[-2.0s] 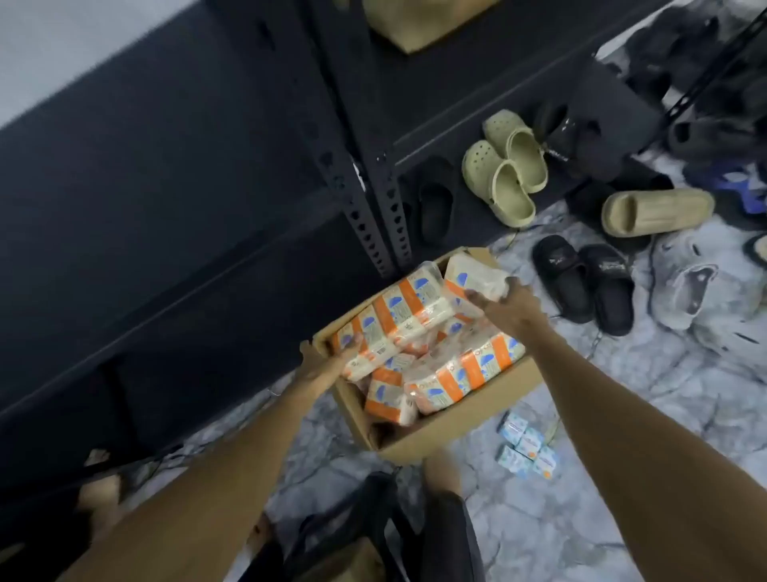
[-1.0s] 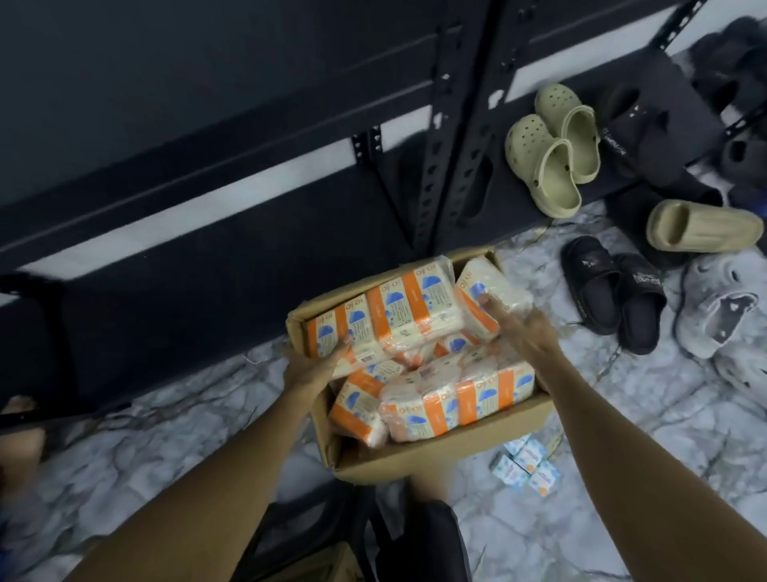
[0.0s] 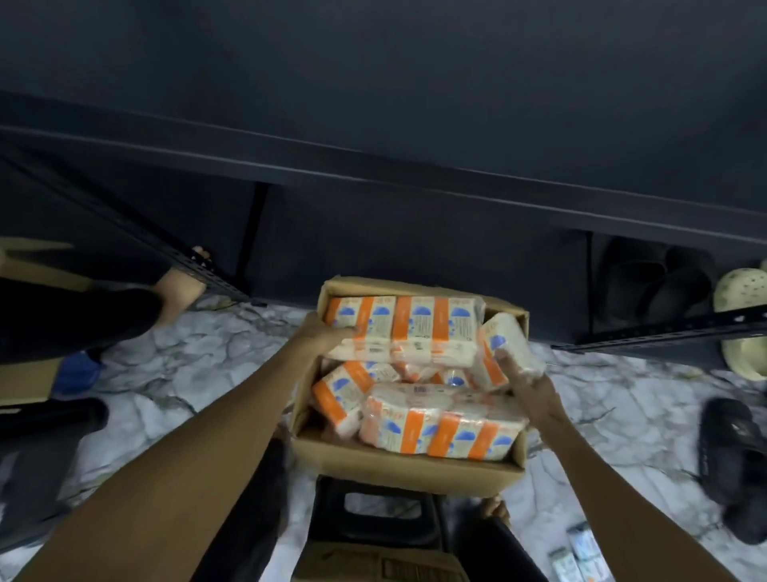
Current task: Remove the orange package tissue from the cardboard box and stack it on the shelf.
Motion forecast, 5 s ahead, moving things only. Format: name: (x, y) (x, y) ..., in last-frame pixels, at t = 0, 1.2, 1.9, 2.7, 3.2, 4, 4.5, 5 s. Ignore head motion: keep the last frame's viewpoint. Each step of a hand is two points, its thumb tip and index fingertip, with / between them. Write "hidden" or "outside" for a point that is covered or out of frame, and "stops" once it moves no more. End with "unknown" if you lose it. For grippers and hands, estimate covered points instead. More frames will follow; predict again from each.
cardboard box: (413, 386) (422, 321) stops
orange and white tissue pack: (404, 329) (396, 342) (399, 375) (404, 361) (417, 373) outside (589, 74) (591, 54)
orange and white tissue pack: (350, 389) (421, 324) stops
left hand: (364, 329)/(337, 324) (407, 347)/(388, 313) (396, 397)/(377, 357) (402, 369)/(384, 319) (421, 383)/(422, 324) unknown
right hand: (501, 350)/(504, 372) (440, 352)/(463, 319) (454, 404)/(486, 369) (446, 384)/(471, 355) (484, 388)/(506, 330) outside outside/(648, 0) outside

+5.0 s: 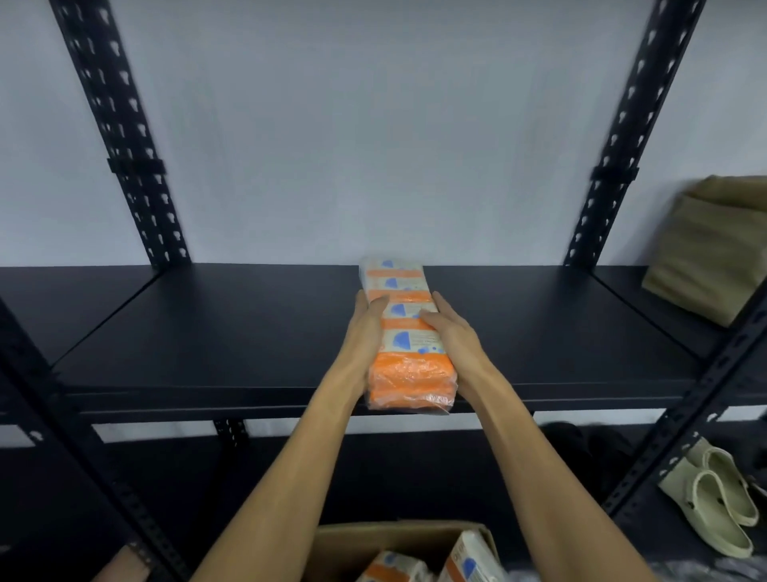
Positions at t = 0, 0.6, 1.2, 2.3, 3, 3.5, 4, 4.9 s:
orange and white tissue pack: (405, 334) (402, 331) (405, 333) (395, 329) (602, 322) (594, 302) (584, 298) (612, 288)
left hand: (387, 296)/(386, 293) (385, 277)/(384, 275) (398, 287)/(393, 266) (358, 285)/(388, 298) (562, 271)/(604, 284) (522, 297)/(504, 291) (529, 307)/(503, 288) (506, 326)/(486, 310)
right hand: (420, 315)/(423, 304) (408, 278)/(402, 278) (396, 265)/(395, 247) (389, 291)/(394, 279) (587, 300)/(595, 282) (587, 290)/(587, 265) (569, 306)/(580, 260) (566, 291)/(574, 266)

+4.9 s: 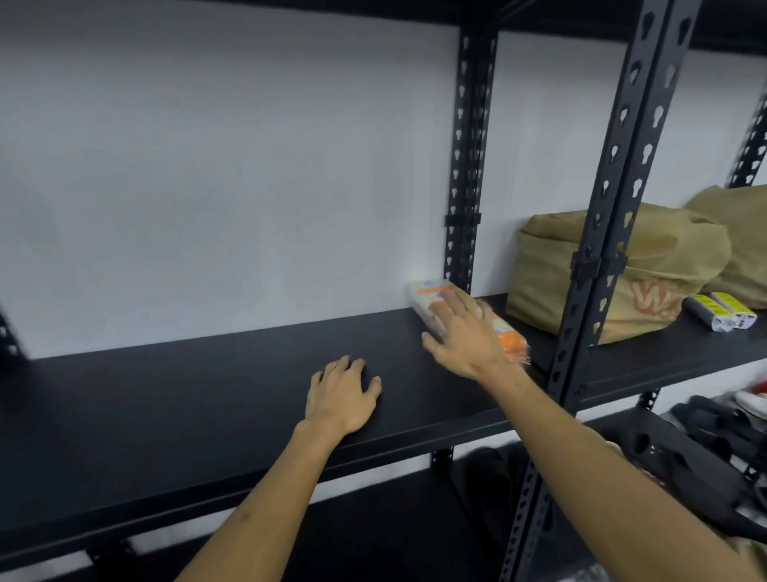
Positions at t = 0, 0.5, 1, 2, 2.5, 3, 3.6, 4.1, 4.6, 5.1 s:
orange and white tissue pack: outside outside outside outside outside outside (279, 391) (282, 402) (320, 400) (317, 400)
left hand: (378, 376)/(363, 361) (297, 476)/(287, 433) outside outside outside outside (230, 381)/(223, 373) (243, 399)/(239, 416) (246, 367)/(258, 368) (276, 378)/(274, 364)
right hand: (424, 333)/(431, 308) (349, 433)/(366, 400) outside outside outside outside/(357, 533) (334, 357)/(350, 358) (318, 353)/(342, 347) (313, 359)/(312, 370) (305, 382)/(298, 373)

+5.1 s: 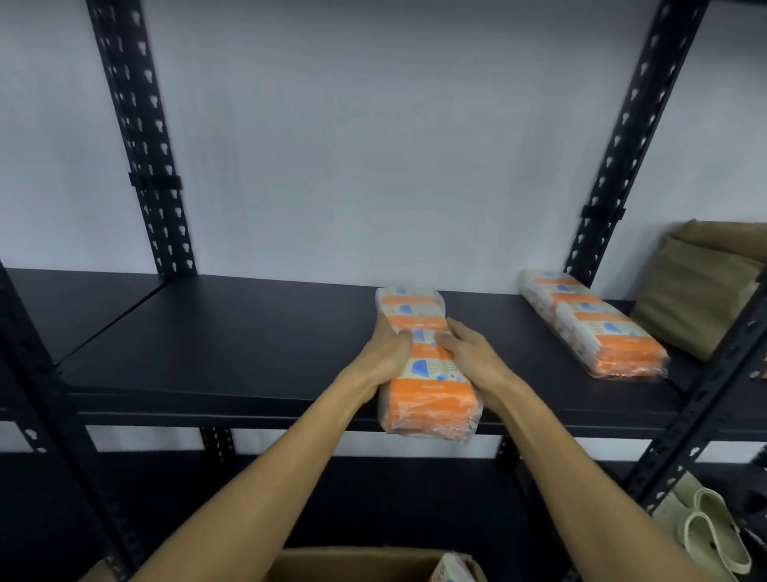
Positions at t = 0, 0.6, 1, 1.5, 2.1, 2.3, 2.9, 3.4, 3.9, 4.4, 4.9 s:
orange and white tissue pack: (424, 361) (431, 362) (432, 359) (431, 360) (432, 357) (436, 354) (434, 353) (415, 352) (498, 326) (561, 294) (575, 296)
left hand: (410, 330)/(406, 318) (405, 307)/(393, 293) (381, 317)/(366, 309) (382, 326)/(378, 318) (382, 324)/(376, 317) (377, 315)/(370, 309) (381, 317)/(391, 340) (391, 299)/(406, 327) (500, 289)/(504, 281) (554, 270)/(536, 263) (588, 272)/(554, 269)
right hand: (437, 339)/(429, 330) (432, 300)/(432, 290) (410, 307)/(418, 293) (397, 312)/(401, 322) (410, 279)/(419, 271) (446, 301)/(443, 315) (453, 319)/(436, 340) (457, 334)/(451, 337) (546, 299)/(544, 282) (653, 294)/(646, 294) (661, 311)/(694, 299)

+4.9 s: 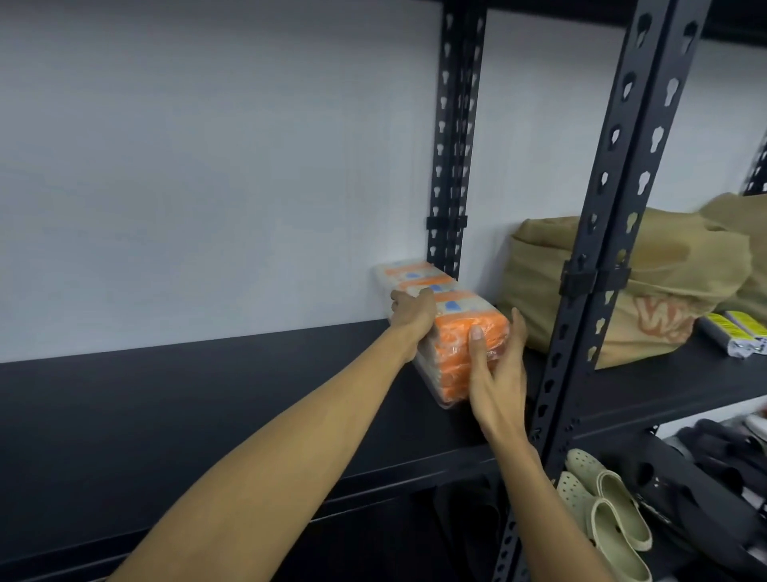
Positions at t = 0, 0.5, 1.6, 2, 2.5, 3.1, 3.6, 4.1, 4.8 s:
left hand: (428, 288)/(403, 288) (429, 290)/(408, 287) (400, 317)/(398, 317) (314, 448)/(319, 427) outside outside outside outside outside
right hand: (479, 327)/(515, 306) (480, 336)/(512, 309) (483, 333)/(519, 308) (426, 434)/(479, 387) outside/(266, 555) outside outside outside outside

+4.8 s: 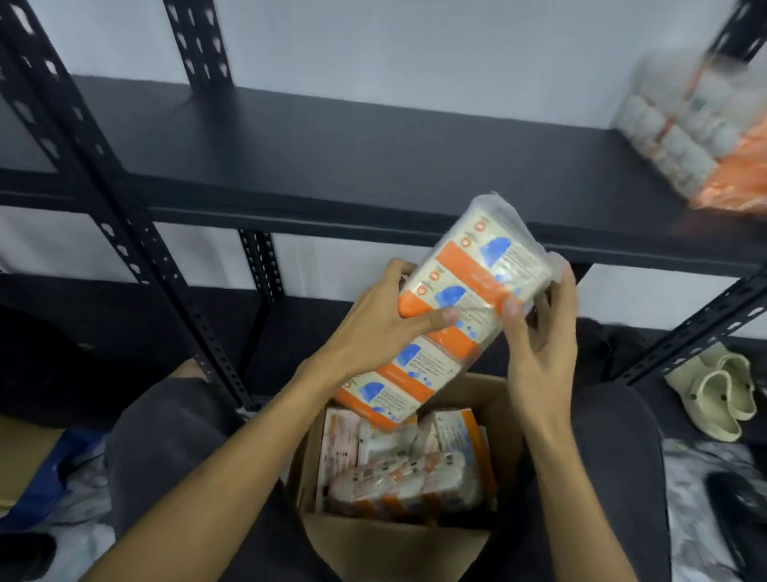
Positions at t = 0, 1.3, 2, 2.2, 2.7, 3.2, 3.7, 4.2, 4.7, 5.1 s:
orange and white tissue pack: (443, 312) (479, 169) (472, 178) (472, 179) (485, 170) (476, 176) (477, 169) (603, 115) (766, 60) outside
left hand: (455, 310)/(428, 280) (460, 106)/(474, 122) (466, 86)/(472, 115) (454, 108)/(470, 117) (509, 142)/(504, 118) (502, 166)/(496, 144) (464, 95)/(483, 116) (618, 34)/(603, 57) (763, 2)/(749, 12) (747, 31)/(761, 38)
right hand: (512, 301)/(556, 259) (507, 127)/(497, 128) (506, 97)/(508, 103) (491, 110)/(489, 96) (477, 82)/(479, 65) (454, 103)/(451, 92) (509, 133)/(500, 136) (644, 77)/(640, 56) outside outside

